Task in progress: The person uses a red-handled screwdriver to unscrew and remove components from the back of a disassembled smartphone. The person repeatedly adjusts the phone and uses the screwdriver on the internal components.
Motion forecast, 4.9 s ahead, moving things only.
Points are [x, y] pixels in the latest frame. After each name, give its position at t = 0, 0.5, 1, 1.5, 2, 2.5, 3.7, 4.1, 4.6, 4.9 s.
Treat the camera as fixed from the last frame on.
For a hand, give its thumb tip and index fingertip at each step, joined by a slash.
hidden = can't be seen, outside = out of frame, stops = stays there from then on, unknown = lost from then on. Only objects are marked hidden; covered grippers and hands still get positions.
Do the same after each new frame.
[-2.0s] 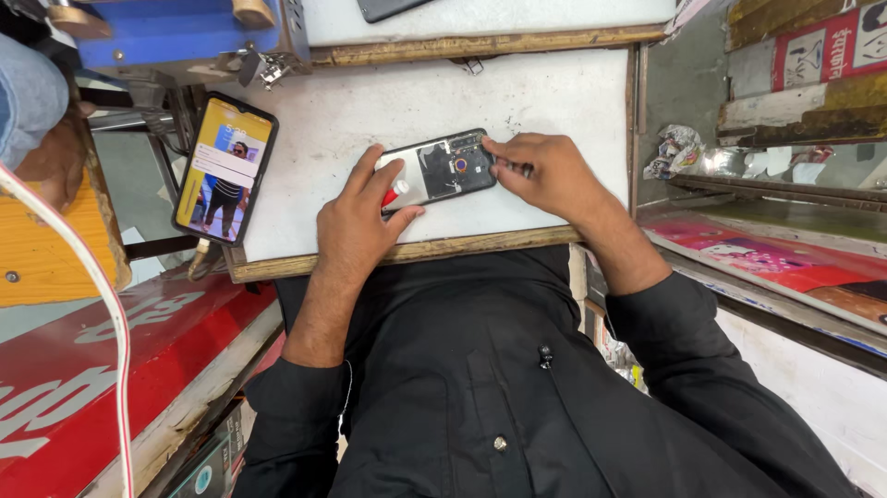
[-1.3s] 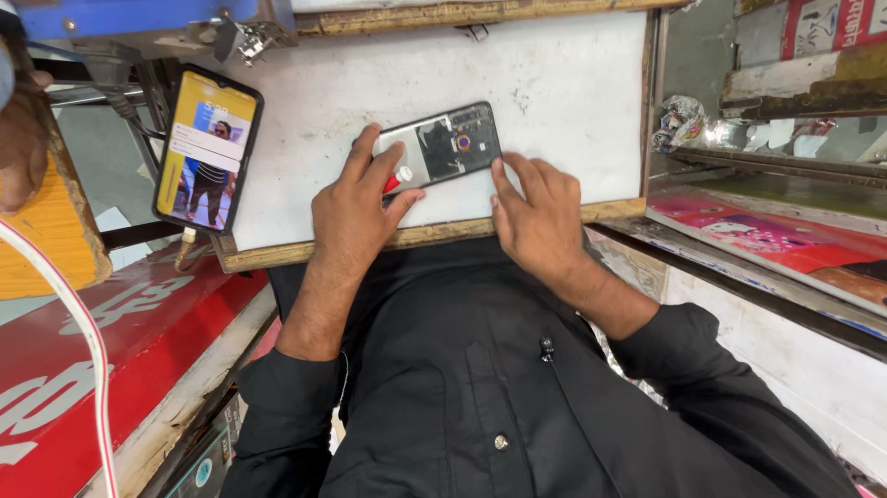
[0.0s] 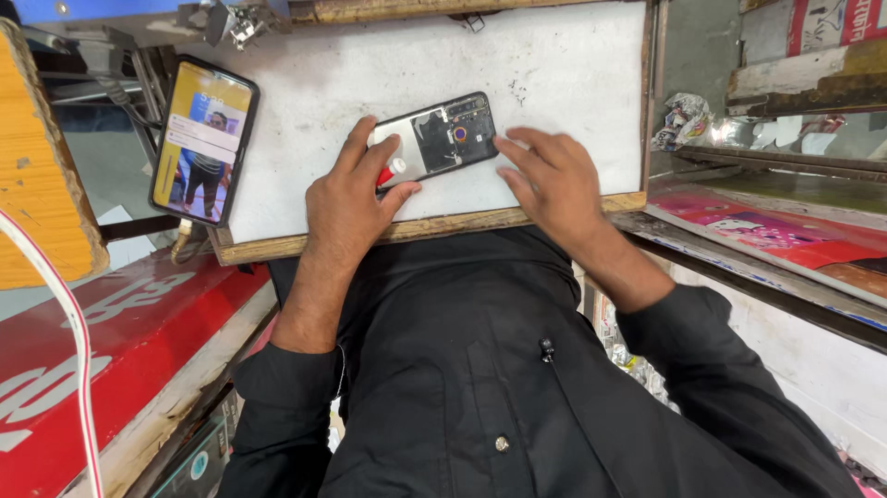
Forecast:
smartphone with back cover removed: [432, 141] [433, 141] [436, 140] [433, 140] [435, 138] [427, 160] stops
right hand: [504, 175]/[500, 143] [496, 165]/[493, 156] [529, 166]/[534, 161] [494, 158]/[499, 150] [502, 184]/[509, 175] [496, 169]/[484, 121] stops

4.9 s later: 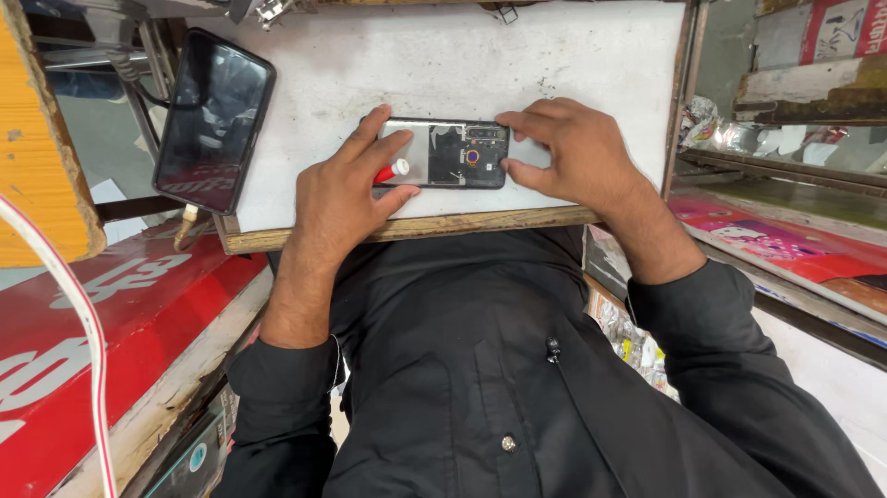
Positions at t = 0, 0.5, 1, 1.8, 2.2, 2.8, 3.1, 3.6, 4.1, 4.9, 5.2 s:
right hand: [512, 165]/[503, 120] [512, 156]/[504, 122] [509, 140]/[498, 117] [508, 148]/[499, 120] [509, 143]/[498, 119] [510, 133]/[498, 119] [508, 133]/[500, 117] [511, 136]/[502, 118] [513, 147]/[503, 123] [510, 129]/[502, 118] [513, 131]/[505, 118]

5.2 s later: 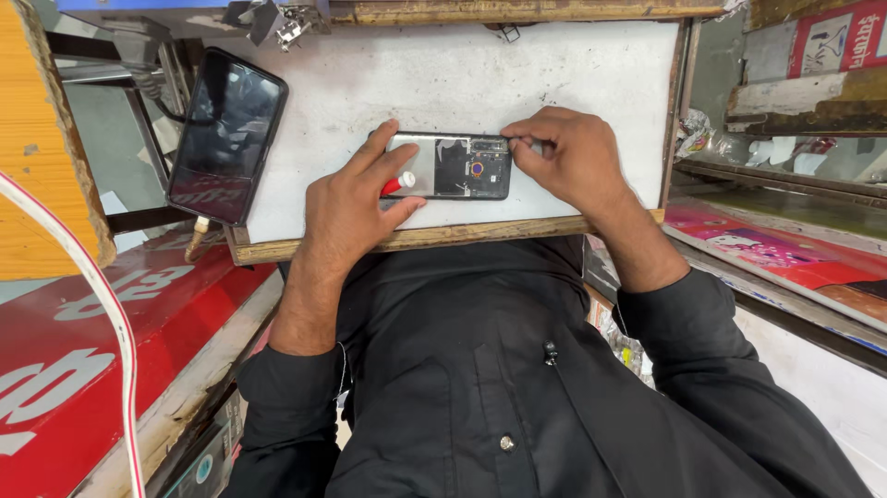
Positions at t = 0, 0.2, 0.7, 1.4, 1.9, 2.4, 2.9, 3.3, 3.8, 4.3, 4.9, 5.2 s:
left hand: [423, 210]/[410, 150] [424, 209]/[411, 151] [423, 207]/[410, 150] [425, 205]/[412, 148] [425, 207]/[413, 148] [424, 208]/[411, 149] [425, 206]/[412, 149] [425, 206]/[412, 150] [427, 208]/[414, 150] [427, 206]/[416, 147] [427, 208]/[412, 151] [431, 209]/[401, 121]
right hand: [514, 144]/[507, 131] [514, 146]/[507, 133] [515, 149]/[507, 134] [516, 141]/[510, 130] [516, 139]/[509, 130] [516, 137]/[511, 131] [520, 139]/[514, 132] [520, 155]/[518, 137] [520, 162]/[521, 148] [530, 157]/[531, 151] [521, 143]/[527, 143] [522, 147]/[526, 144]

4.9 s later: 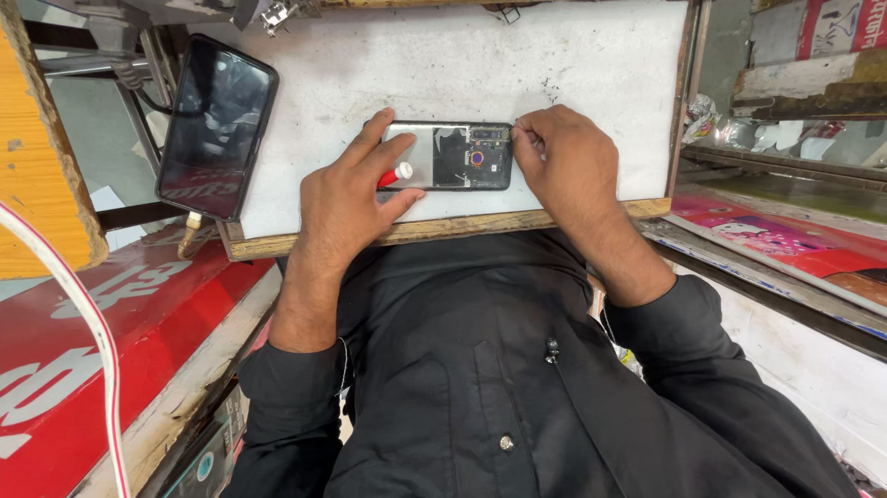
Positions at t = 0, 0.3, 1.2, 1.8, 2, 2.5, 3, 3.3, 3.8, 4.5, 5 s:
smartphone with back cover removed: [446, 156] [447, 156] [448, 155] [445, 157] [449, 166] [454, 166] [469, 172] [469, 155] [460, 156] stops
red-handled screwdriver: [385, 178] [382, 177] [381, 179] [372, 167] [350, 176] [353, 176] [369, 177] [369, 173] [363, 163] [362, 166] [355, 162]
left hand: [422, 201]/[406, 142] [426, 202]/[393, 111] [413, 190]/[374, 124] [413, 188]/[369, 121] [390, 160]/[379, 125] [380, 166]/[392, 137] [395, 170]/[401, 118] [395, 167]/[405, 147] [384, 165]/[390, 166] [380, 158]/[383, 133] [375, 148]/[389, 143]
right hand: [518, 132]/[523, 132] [519, 136]/[523, 133] [523, 143]/[530, 136] [609, 143]/[618, 122] [504, 181]/[515, 117] [506, 162]/[501, 130] [524, 151]/[520, 130] [528, 144]/[526, 124] [521, 148]/[522, 126] [517, 153]/[514, 129] [521, 160]/[517, 133]

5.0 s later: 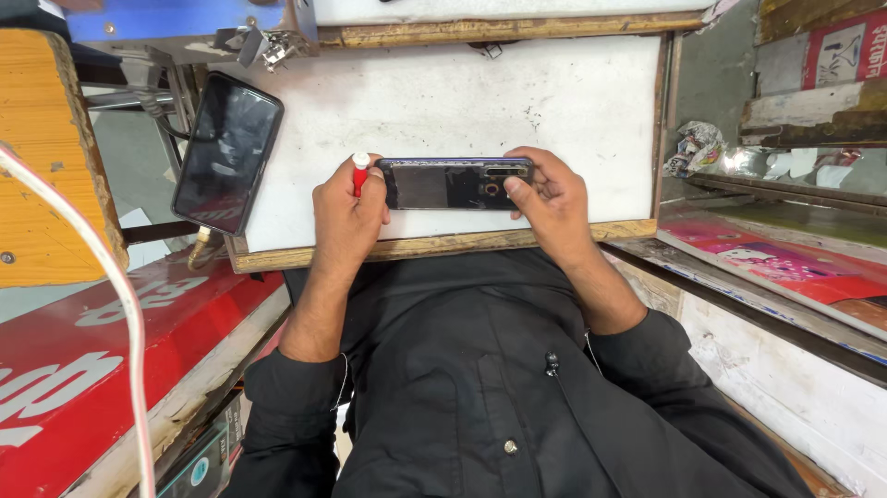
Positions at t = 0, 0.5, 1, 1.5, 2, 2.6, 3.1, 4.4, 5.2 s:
smartphone with back cover removed: [455, 184] [482, 167] [486, 163] [484, 162] [487, 151] [484, 157] [489, 152] [480, 165] [471, 170]
red-handled screwdriver: [358, 184] [340, 151] [318, 136] stops
left hand: [376, 171]/[389, 167] [354, 138]/[338, 103] [411, 172]/[422, 146] [410, 165]/[416, 147] [408, 173]/[419, 147] [409, 175]/[423, 150] [415, 175]/[423, 143] [401, 162]/[401, 131] [394, 159]/[397, 140]
right hand: [511, 183]/[508, 158] [538, 153]/[532, 127] [541, 152]/[548, 112] [538, 154]/[543, 122] [540, 152]/[547, 124] [534, 154]/[541, 127] [542, 148]/[546, 122] [530, 162]/[535, 132] [520, 168]/[524, 139]

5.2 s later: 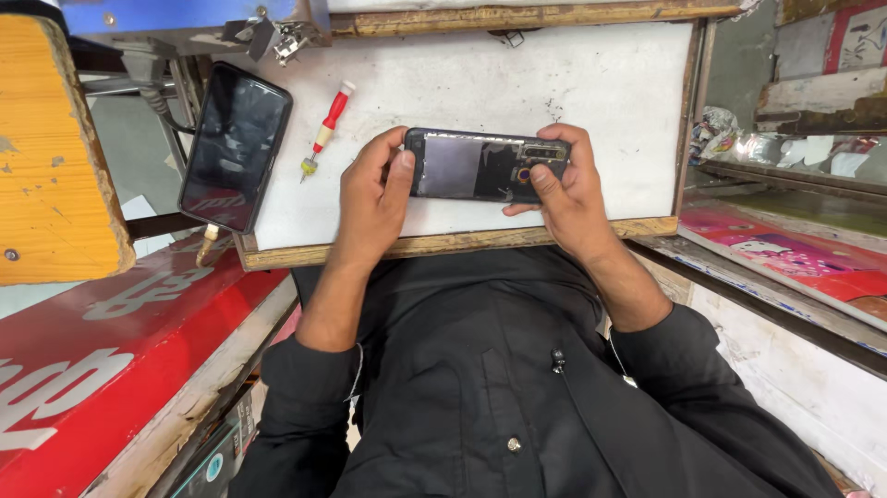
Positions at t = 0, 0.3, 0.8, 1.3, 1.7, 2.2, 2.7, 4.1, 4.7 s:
smartphone with back cover removed: [486, 166] [487, 167] [479, 172] [476, 173] [471, 185] [469, 187] [469, 199] [507, 146] [509, 151]
left hand: [407, 155]/[410, 135] [403, 136]/[410, 145] [399, 138]/[405, 145] [398, 155]/[407, 139] [410, 140]/[388, 172] [392, 178]/[403, 176] [417, 184]/[393, 196] [430, 190]/[433, 164] [464, 171]/[453, 180]
right hand: [537, 164]/[542, 133] [537, 165]/[541, 132] [529, 169]/[534, 138] [524, 169]/[529, 139] [516, 178]/[517, 145] [514, 182]/[514, 151] [508, 189]/[506, 157] [523, 143]/[521, 107] [516, 149]/[522, 108]

